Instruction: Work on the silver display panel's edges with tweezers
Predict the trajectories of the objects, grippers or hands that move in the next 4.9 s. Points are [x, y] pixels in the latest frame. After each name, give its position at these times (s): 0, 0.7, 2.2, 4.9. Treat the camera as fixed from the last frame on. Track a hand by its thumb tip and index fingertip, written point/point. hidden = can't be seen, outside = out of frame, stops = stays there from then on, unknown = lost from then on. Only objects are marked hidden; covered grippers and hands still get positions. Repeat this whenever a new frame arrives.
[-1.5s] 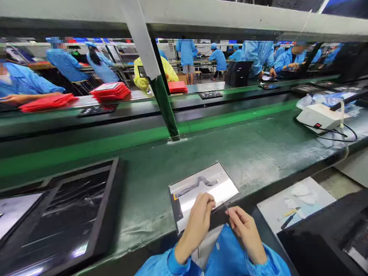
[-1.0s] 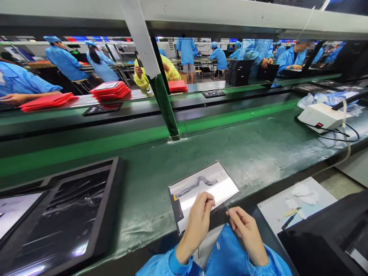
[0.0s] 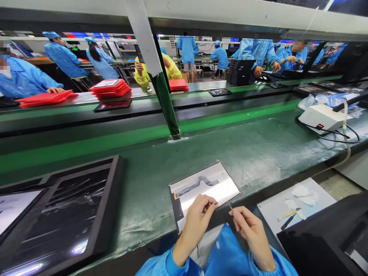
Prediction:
metal tweezers: [232, 208] [229, 210] [214, 217] [255, 175]
left hand: [215, 203]/[216, 210] [211, 201]/[215, 209] [203, 206]/[207, 211] unknown
right hand: [234, 209]/[229, 218] [231, 209]/[228, 214] [215, 219]/[214, 224] [221, 167]/[203, 163]

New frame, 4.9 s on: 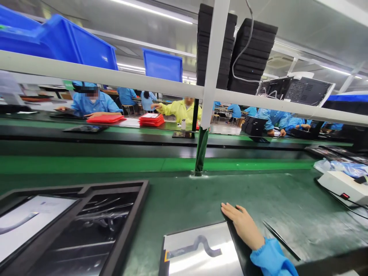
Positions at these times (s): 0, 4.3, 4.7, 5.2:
silver display panel with black screen: [201, 255] [220, 262] [220, 260] [224, 270]
right hand: [240, 218]/[221, 208] [221, 237]/[223, 243] [221, 235]/[224, 243] [227, 239]/[229, 248]

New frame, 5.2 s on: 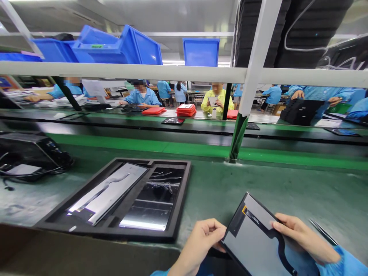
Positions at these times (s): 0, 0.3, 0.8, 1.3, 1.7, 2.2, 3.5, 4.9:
silver display panel with black screen: [267, 247] [270, 251] [271, 253] [267, 255] [268, 255] [267, 254] [240, 227] [242, 204]
left hand: [229, 229]/[226, 238] [232, 226]/[225, 239] [233, 241]/[237, 238] [232, 230]/[225, 242] [232, 253]/[233, 242] [234, 239]/[228, 241] [214, 201]/[223, 199] [232, 211]/[230, 201]
right hand: [270, 223]/[271, 232] [273, 225]/[270, 234] [272, 226]/[270, 235] [268, 229]/[263, 235] [270, 230]/[265, 236] [268, 230]/[267, 237] [276, 208]/[248, 212] [277, 189]/[265, 198]

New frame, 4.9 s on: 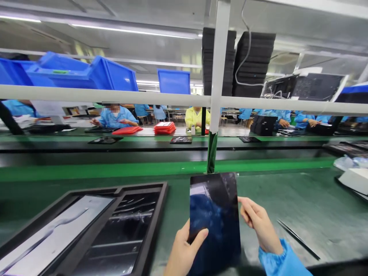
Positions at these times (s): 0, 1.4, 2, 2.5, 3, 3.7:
silver display panel with black screen: [215, 219] [218, 231] [210, 234] [209, 234] [209, 228] [217, 221]
clear protective film: [215, 219] [218, 231] [210, 234] [209, 231] [198, 234] [198, 231]
left hand: [206, 229]/[206, 219] [200, 248]/[206, 232] [194, 245]/[196, 232] [195, 242]/[194, 231] [201, 233]/[200, 220] [202, 229]/[202, 216]
right hand: [242, 197]/[235, 208] [253, 210]/[250, 216] [244, 201]/[239, 192] [227, 194]/[225, 202] [182, 176]/[188, 167] [189, 167]/[190, 162]

